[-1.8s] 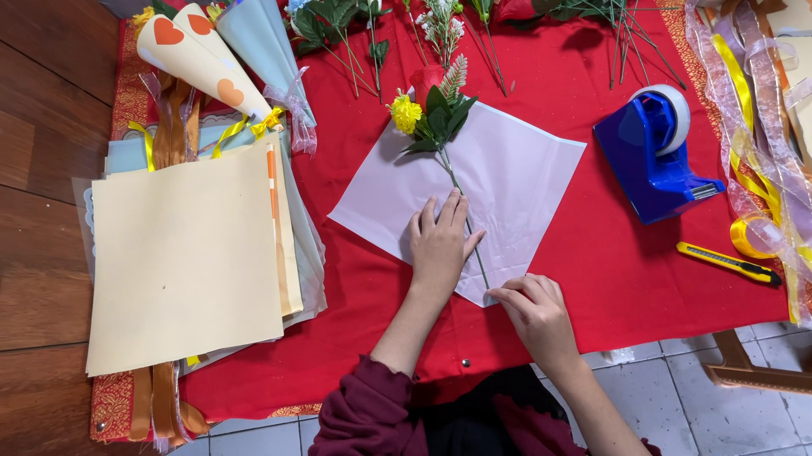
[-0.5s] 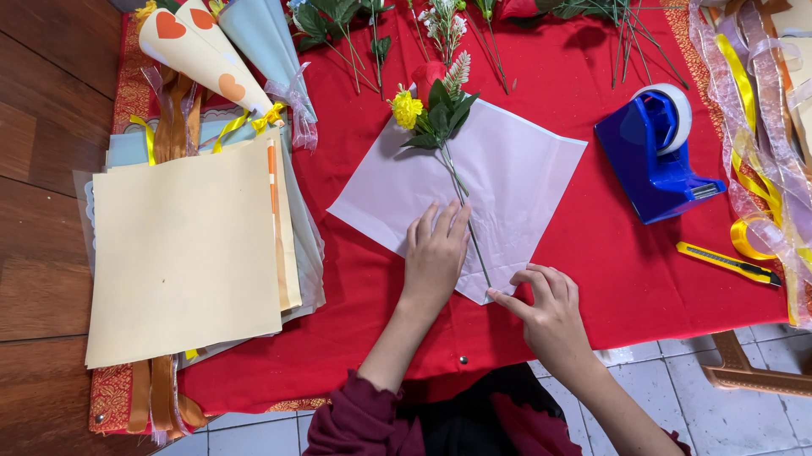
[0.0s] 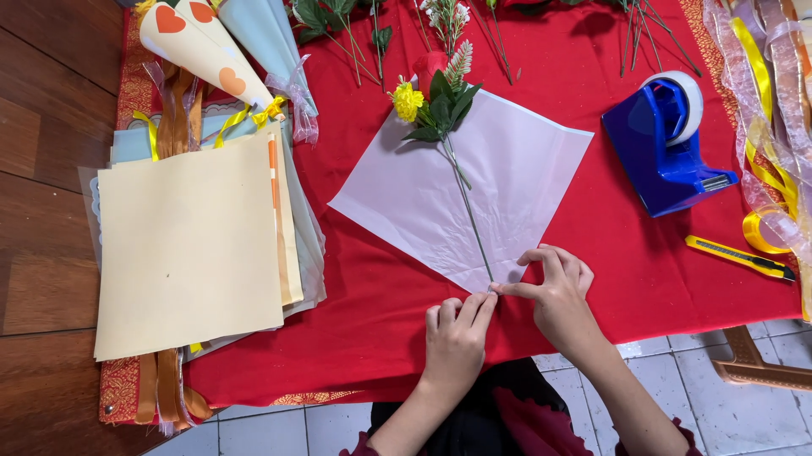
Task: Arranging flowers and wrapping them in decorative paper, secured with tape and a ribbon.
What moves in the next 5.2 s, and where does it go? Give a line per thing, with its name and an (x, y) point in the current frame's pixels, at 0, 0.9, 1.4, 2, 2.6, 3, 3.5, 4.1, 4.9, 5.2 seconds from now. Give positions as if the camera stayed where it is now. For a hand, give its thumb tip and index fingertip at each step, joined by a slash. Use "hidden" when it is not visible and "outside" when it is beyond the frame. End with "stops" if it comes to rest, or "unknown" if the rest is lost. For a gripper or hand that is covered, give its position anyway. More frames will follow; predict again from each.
piece of clear tape: hidden hidden hidden (709, 148) (708, 193) (714, 194) (725, 218) (497, 284) stops
left hand: (472, 314)/(491, 293) (489, 324)/(493, 290) (485, 326)/(492, 291) (486, 328)/(493, 291) (486, 327)/(492, 292) (487, 327)/(493, 292) (487, 326)/(492, 292) (493, 324)/(493, 291) stops
right hand: (536, 282)/(494, 291) (570, 308)/(500, 289) (723, 180)/(716, 163) (721, 149)/(732, 153) (708, 200)/(712, 200) (726, 189)/(724, 194) (745, 210)/(734, 209) (501, 275)/(504, 275) (494, 271)/(494, 279) (498, 274)/(493, 279)

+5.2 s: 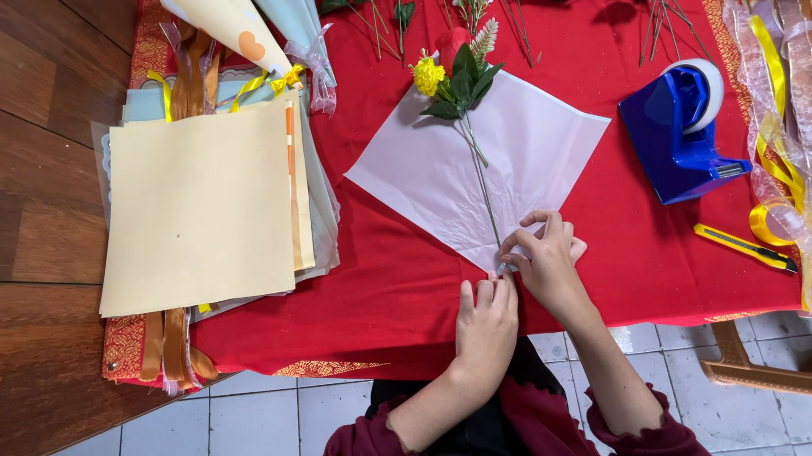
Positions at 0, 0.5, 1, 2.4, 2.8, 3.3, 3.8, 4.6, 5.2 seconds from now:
lilac and pale blue wrapping paper: (481, 165) (481, 165) (481, 165) (481, 165) (480, 165) (479, 166) (477, 165) (468, 170) (460, 175)
left hand: (503, 303)/(505, 271) (508, 304)/(507, 270) (506, 304)/(506, 274) (502, 301)/(503, 267) (481, 291)/(503, 268) (496, 285)/(512, 260) (521, 274)/(520, 245) (482, 276)/(487, 270) (470, 280)/(468, 272)
right hand: (510, 254)/(505, 258) (507, 258)/(514, 216) (508, 254)/(501, 258) (559, 288)/(506, 263) (553, 264)/(533, 249) (527, 264)/(524, 262) (555, 236)/(547, 226) (567, 230)/(558, 208) (526, 229)/(513, 231)

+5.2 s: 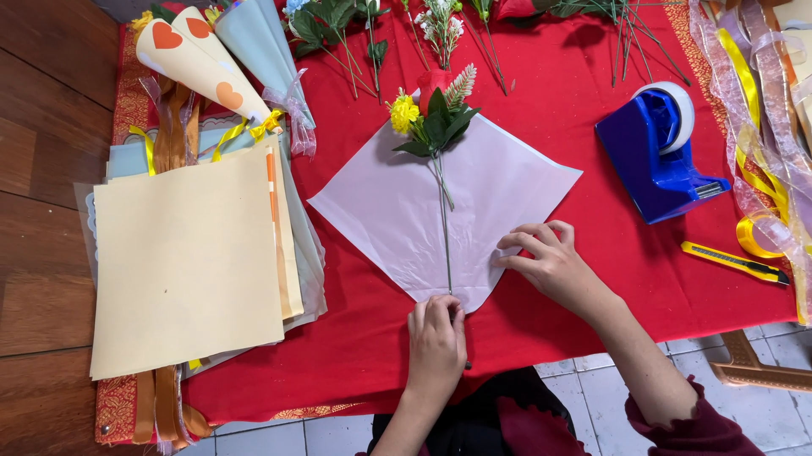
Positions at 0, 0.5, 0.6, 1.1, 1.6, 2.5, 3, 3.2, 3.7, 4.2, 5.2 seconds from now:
left hand: (460, 314)/(457, 307) (475, 307)/(466, 297) (469, 304)/(464, 294) (449, 305)/(466, 278) (442, 315)/(479, 270) (445, 314)/(478, 268) (459, 306)/(430, 255) (456, 306)/(426, 255) (451, 306)/(427, 260) (448, 315)/(458, 298) (450, 348)/(462, 312)
right hand: (512, 258)/(500, 261) (501, 233)/(492, 248) (494, 240)/(491, 246) (501, 249)/(485, 198) (521, 210)/(536, 165) (493, 292)/(474, 264) (526, 246)/(508, 222) (537, 228)/(517, 208) (545, 202)/(531, 184) (522, 216)/(532, 176) (522, 212)/(533, 172)

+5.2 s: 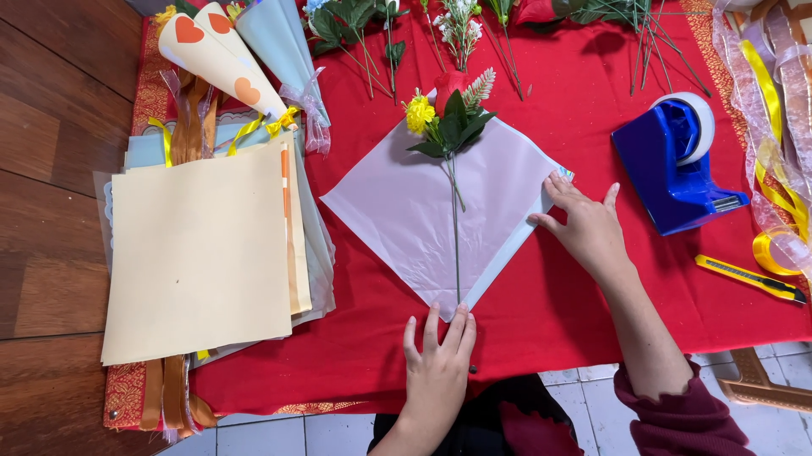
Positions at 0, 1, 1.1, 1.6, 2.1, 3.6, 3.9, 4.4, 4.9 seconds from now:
lilac and pale blue wrapping paper: (450, 206) (450, 207) (449, 207) (448, 210) (435, 210) (415, 208) (426, 201) stops
left hand: (456, 352)/(470, 317) (475, 307)/(468, 297) (473, 306)/(466, 296) (483, 309)/(467, 299) (477, 302)/(463, 296) (458, 305)/(457, 302) (457, 304)/(456, 304) (465, 311)/(450, 294) (446, 340)/(455, 320)
right hand: (534, 220)/(546, 180) (590, 184)/(561, 180) (604, 185)/(559, 179) (567, 180)/(561, 181) (514, 138)/(505, 135) (430, 145)/(428, 137) (458, 278)/(449, 280) (452, 280)/(456, 285) (455, 261)/(456, 277)

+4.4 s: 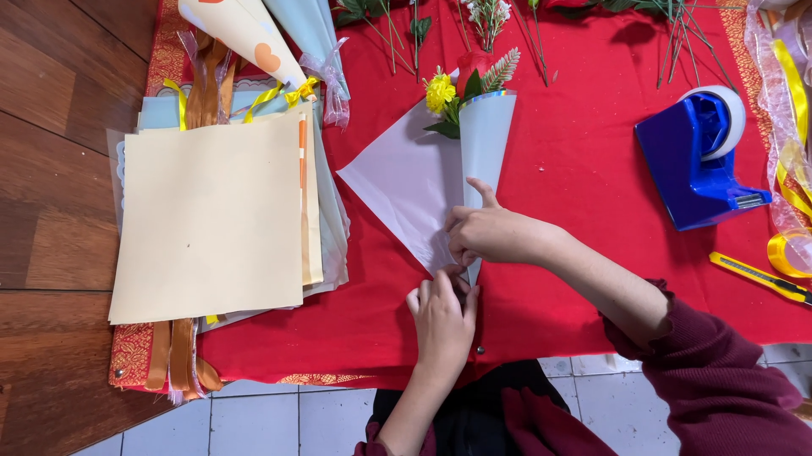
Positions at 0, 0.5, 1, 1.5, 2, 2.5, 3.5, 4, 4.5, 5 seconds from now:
piece of clear tape: hidden hidden hidden hidden hidden (742, 196) (738, 168) (744, 218) (726, 223) (734, 221)
left hand: (475, 291)/(461, 274) (454, 318)/(465, 298) (453, 325)/(469, 292) (447, 322)/(470, 297) (448, 328)/(468, 294) (449, 333)/(468, 292) (450, 328)/(471, 293) (447, 335)/(469, 292) stops
right hand: (464, 260)/(467, 265) (467, 242)/(468, 258) (457, 249)/(455, 254) (460, 249)/(451, 245) (527, 213)/(523, 199) (749, 179)/(760, 177) (747, 164)/(756, 173) (751, 212)/(749, 217) (733, 229)/(732, 221) (734, 227)/(738, 223)

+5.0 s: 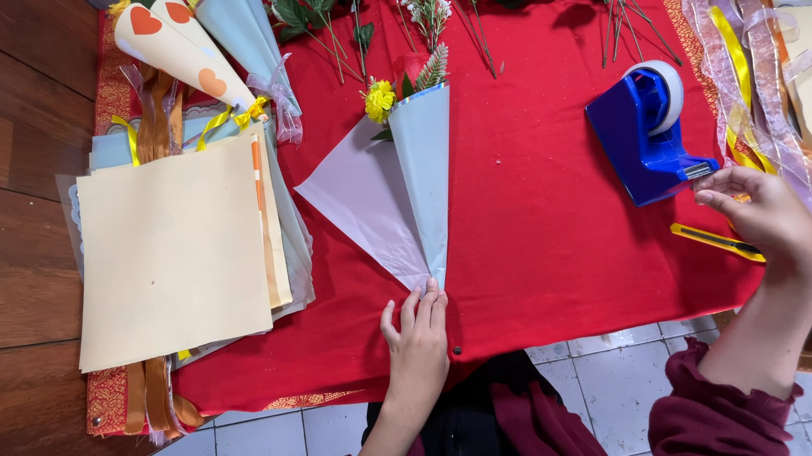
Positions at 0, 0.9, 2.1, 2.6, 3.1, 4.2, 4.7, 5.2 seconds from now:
lilac and pale blue wrapping paper: (395, 184) (394, 185) (397, 183) (396, 183) (395, 183) (401, 190) (433, 177) (461, 174)
piece of clear tape: (695, 189) (602, 207) (430, 260) (425, 260) (424, 258) hidden hidden hidden
left hand: (425, 339)/(442, 293) (432, 325)/(442, 294) (437, 321)/(442, 297) (436, 319)/(442, 297) (436, 319)/(441, 297) (397, 330)/(415, 299) (379, 312)/(399, 287) (405, 242)/(400, 197)
right hand: (696, 195)/(700, 190) (610, 208)/(604, 208) (432, 258)/(429, 265) (429, 260)/(426, 263) (431, 262)/(409, 239) (484, 298)/(434, 295) (555, 281)/(517, 265) (563, 253)/(560, 233)

